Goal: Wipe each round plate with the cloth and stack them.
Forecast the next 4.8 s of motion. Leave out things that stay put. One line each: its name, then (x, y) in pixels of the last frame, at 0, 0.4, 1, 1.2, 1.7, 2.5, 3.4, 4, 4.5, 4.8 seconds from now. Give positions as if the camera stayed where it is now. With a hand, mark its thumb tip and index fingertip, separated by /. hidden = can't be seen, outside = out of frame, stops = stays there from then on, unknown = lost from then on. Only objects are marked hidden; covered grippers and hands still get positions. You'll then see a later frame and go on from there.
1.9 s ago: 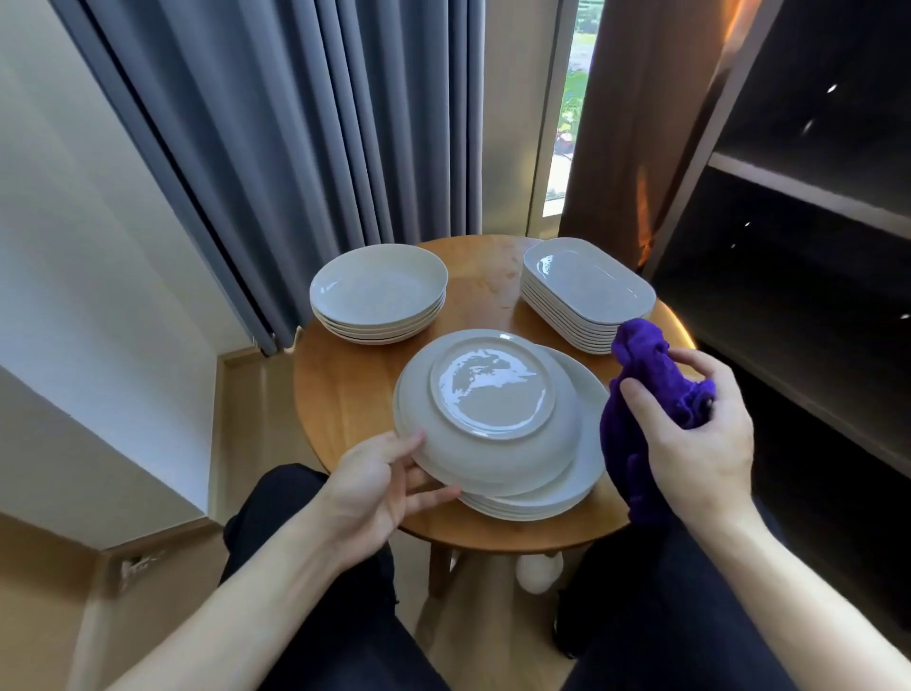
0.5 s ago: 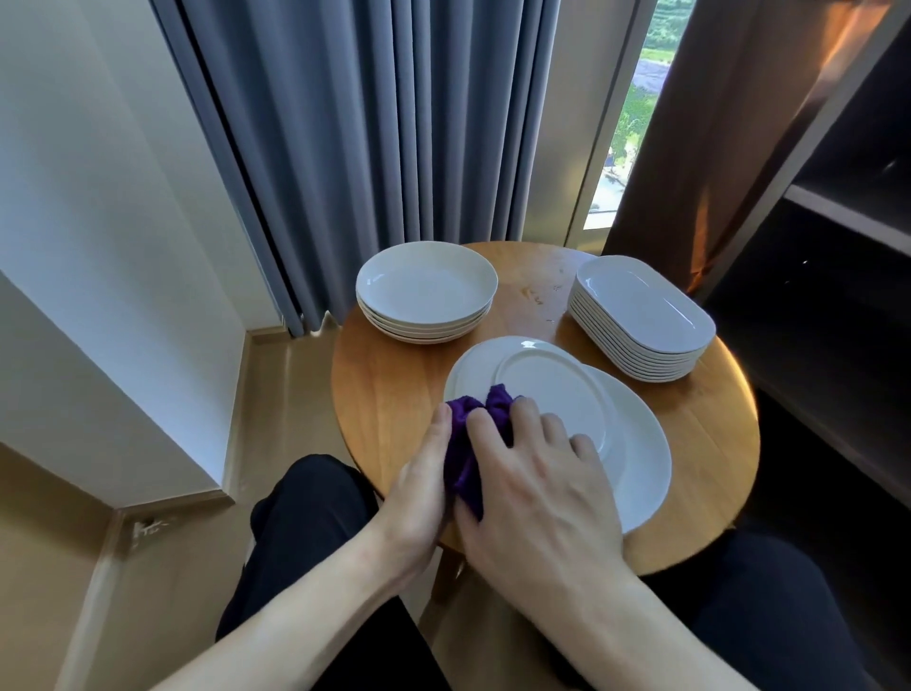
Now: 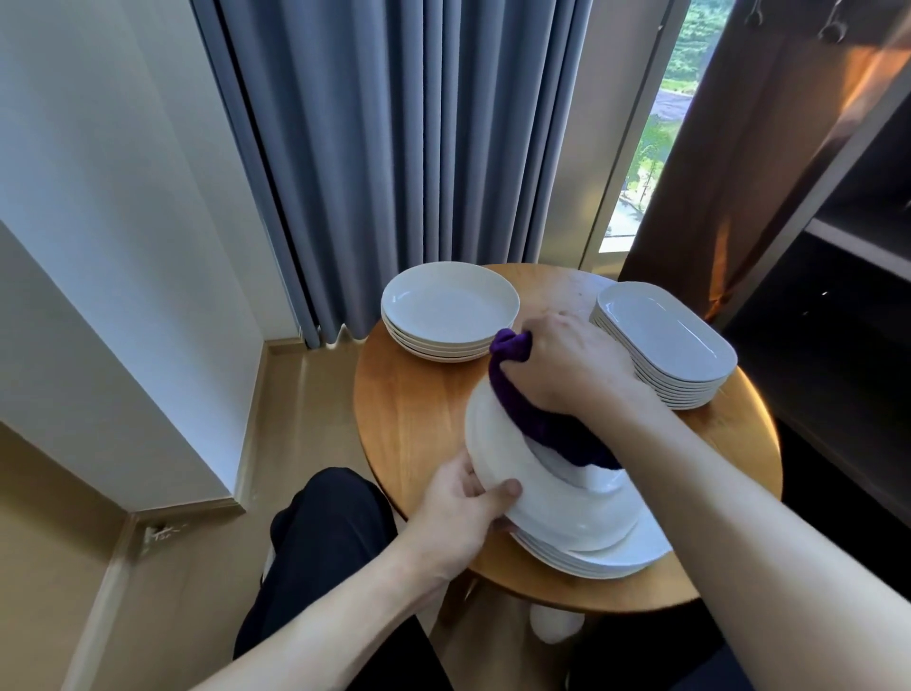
purple cloth: (538, 405) (617, 420) (611, 525) (597, 531) (670, 512) (657, 508) (649, 511) (702, 519) (607, 504) (549, 485)
round white plate: (555, 459) (555, 451) (550, 451) (545, 451) (547, 429) (505, 286) (454, 294) stops
left hand: (516, 481)/(515, 453) (517, 478)/(512, 452) (511, 480)/(508, 451) (508, 485)/(505, 452) (511, 441)/(508, 403) (424, 329)/(458, 327) (440, 374)/(452, 342) (526, 485)/(485, 417) (554, 547)/(489, 415) (547, 542)/(487, 415)
right hand: (514, 348)/(530, 352) (600, 366)/(604, 382) (586, 502)/(612, 499) (591, 519)/(600, 493) (659, 471)/(675, 454) (643, 477)/(661, 454) (634, 477)/(648, 457) (704, 440)/(696, 452) (589, 439)/(606, 419) (510, 423)/(525, 412)

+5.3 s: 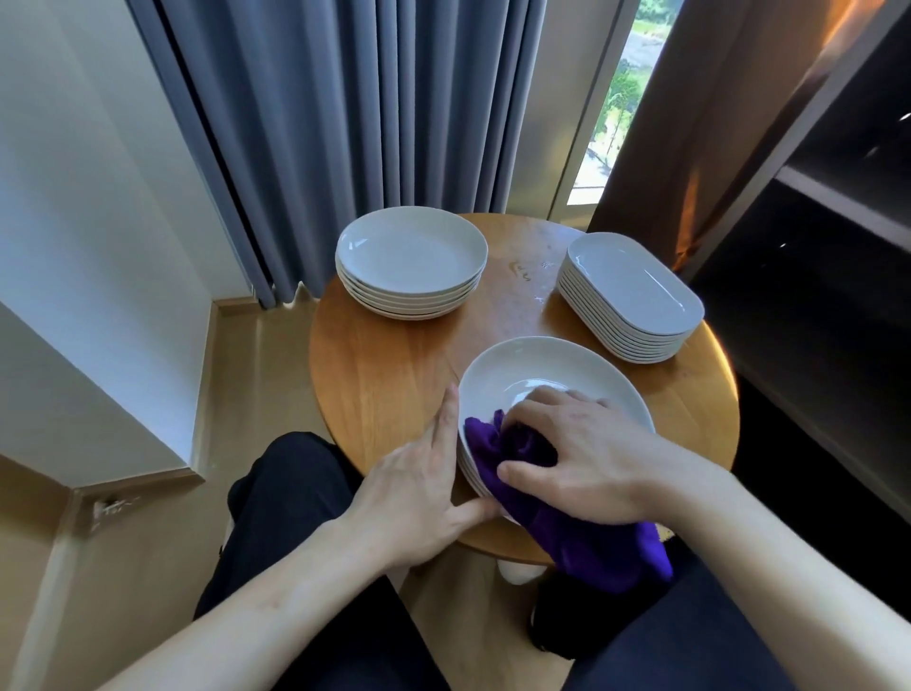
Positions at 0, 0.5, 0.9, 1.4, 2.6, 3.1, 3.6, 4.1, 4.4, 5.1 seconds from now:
purple cloth: (562, 513) (502, 435) (596, 430) (577, 477) (680, 473) (673, 465) (681, 461) (537, 464) (487, 443) (578, 401)
round white plate: (555, 425) (555, 425) (555, 425) (555, 425) (598, 409) (520, 388) (521, 413) (551, 429) stops
left hand: (520, 510)/(459, 378) (522, 508)/(461, 374) (516, 499)/(471, 384) (515, 503)/(516, 455) (536, 449)/(543, 458) (448, 367)/(484, 364) (449, 405)/(476, 391) (494, 442)/(518, 436) (482, 456)/(518, 446) (488, 445)/(508, 446)
right hand: (501, 468)/(501, 434) (485, 436)/(493, 411) (555, 392)/(567, 382) (582, 487)/(586, 465) (676, 424)/(697, 413) (669, 418)/(689, 408) (679, 413)/(704, 398) (528, 505)/(540, 455) (462, 421)/(477, 398) (555, 335)/(577, 346)

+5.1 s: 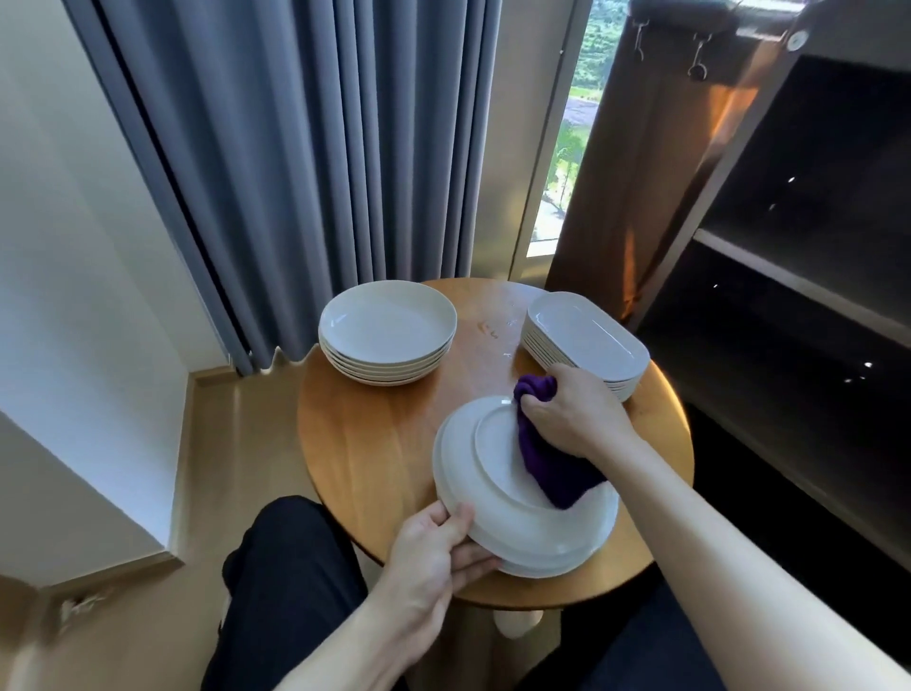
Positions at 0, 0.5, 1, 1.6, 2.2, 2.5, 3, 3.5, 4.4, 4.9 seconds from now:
purple cloth: (549, 449) (574, 521) (443, 489) (540, 504) (561, 453) (583, 493) (568, 581) (622, 569) (588, 560) (587, 556)
round white plate: (527, 480) (522, 473) (526, 463) (517, 472) (523, 472) (520, 469) (524, 471) (514, 446) (413, 312) (404, 313)
left hand: (473, 498)/(491, 497) (472, 498)/(488, 495) (450, 487)/(484, 478) (487, 515)/(487, 505) (493, 518)/(484, 502) (491, 518)/(485, 499) (484, 519)/(480, 496) (470, 465)/(479, 441) (383, 337)/(401, 342) (385, 371)/(398, 372)
right hand: (524, 391)/(544, 400) (558, 454)/(581, 442) (434, 472)/(456, 460) (522, 456)/(538, 460) (555, 397)/(555, 404) (579, 425)/(594, 444) (556, 568)/(583, 565) (609, 524)/(611, 524) (580, 558)/(580, 539) (577, 551)/(576, 533)

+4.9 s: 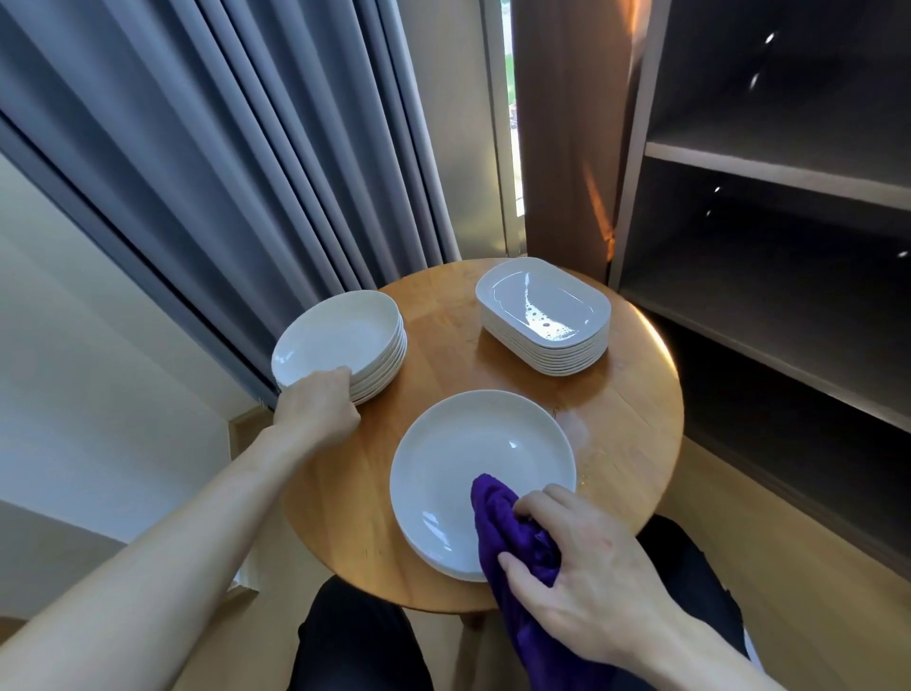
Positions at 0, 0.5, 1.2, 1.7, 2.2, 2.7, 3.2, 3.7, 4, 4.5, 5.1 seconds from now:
purple cloth: (518, 563) (528, 581) (546, 492) (456, 466) (500, 531) (553, 455) (496, 421) (479, 460) (489, 419) (465, 434) (417, 452)
left hand: (330, 402)/(340, 400) (438, 505)/(408, 439) (467, 574)/(397, 452) (454, 539)/(376, 423) (446, 529)/(395, 430) (450, 533)/(416, 467) (452, 538)/(416, 456) (451, 542)/(399, 441) (450, 539)/(393, 434) (451, 537)/(395, 435) (450, 540)/(368, 422)
right hand: (501, 562)/(511, 537) (501, 545)/(513, 521) (499, 430)/(524, 411) (415, 418)/(430, 401) (418, 478)/(440, 490) (487, 412)/(509, 418) (427, 394)/(445, 390) (450, 440)/(469, 405) (463, 392)/(500, 380) (455, 480)/(496, 430) (402, 478)/(404, 426)

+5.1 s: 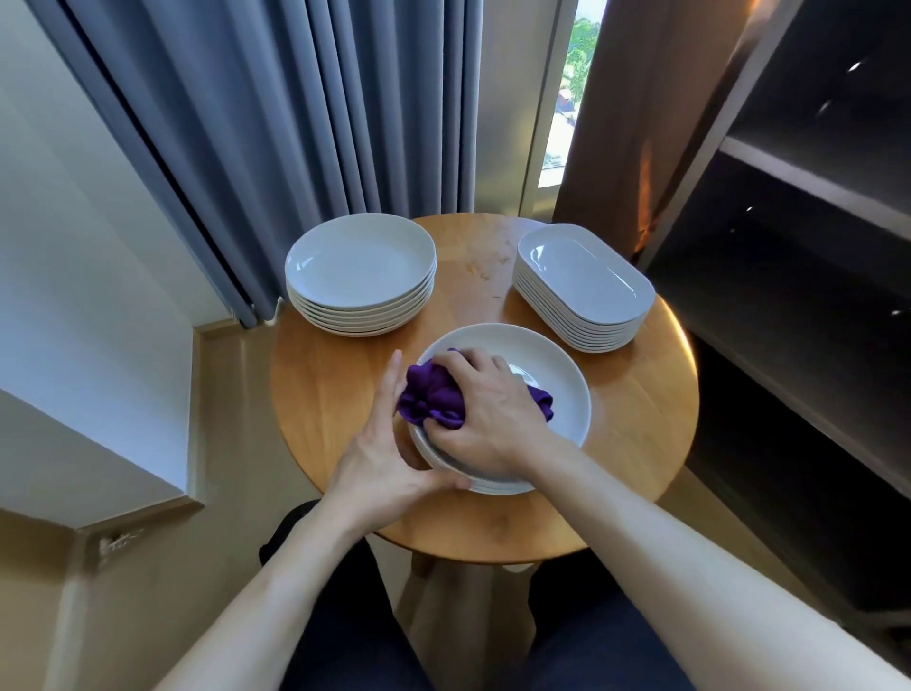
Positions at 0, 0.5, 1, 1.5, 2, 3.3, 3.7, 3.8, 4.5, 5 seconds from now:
purple cloth: (444, 396) (526, 417) (512, 425) (600, 441) (628, 445) (610, 479) stops
round white plate: (500, 405) (500, 405) (500, 405) (500, 405) (513, 409) (519, 404) (518, 404) (516, 406) (543, 367) (509, 390)
left hand: (473, 489)/(404, 353) (474, 488)/(445, 418) (479, 487)/(446, 422) (477, 480)/(475, 448) (463, 482)/(471, 469) (472, 472)/(479, 459) (473, 471)/(480, 459) (474, 472)/(481, 460) (472, 390)/(488, 405) (432, 399)/(455, 388)
right hand: (426, 419)/(433, 367) (497, 442)/(508, 392) (488, 438)/(511, 404) (575, 468)/(593, 405) (609, 461)/(633, 421) (593, 512)/(592, 432) (600, 515)/(594, 426) (599, 514)/(593, 428) (591, 510)/(595, 427) (588, 506)/(591, 423)

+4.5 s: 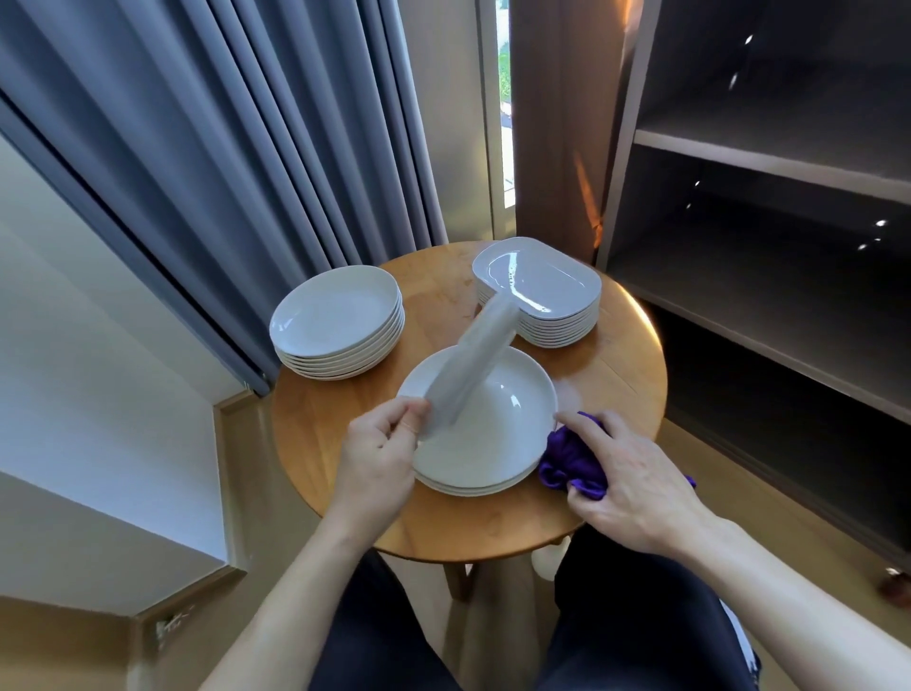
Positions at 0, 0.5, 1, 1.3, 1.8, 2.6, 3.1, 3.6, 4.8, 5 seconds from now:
purple cloth: (575, 457) (574, 456) (572, 462) (580, 407) (465, 361) (381, 387) (480, 343) (513, 441) (388, 388) (391, 415)
round white plate: (470, 365) (458, 392) (455, 414) (451, 414) (450, 415) stops
left hand: (426, 399)/(447, 410) (401, 416)/(423, 403) (395, 439)/(422, 424) (406, 452)/(428, 444) (410, 452)/(426, 445) (404, 457)/(417, 452) (403, 457)/(419, 451) (402, 454)/(418, 446) (408, 479)/(424, 452) (403, 488)/(424, 444)
right hand: (567, 489)/(558, 412) (564, 485)/(554, 409) (566, 490)/(551, 414) (564, 434)/(572, 375) (436, 384)/(453, 339) (345, 420)/(343, 389) (439, 324)/(451, 324) (485, 412)/(515, 391) (344, 391)/(364, 364) (344, 443)/(351, 406)

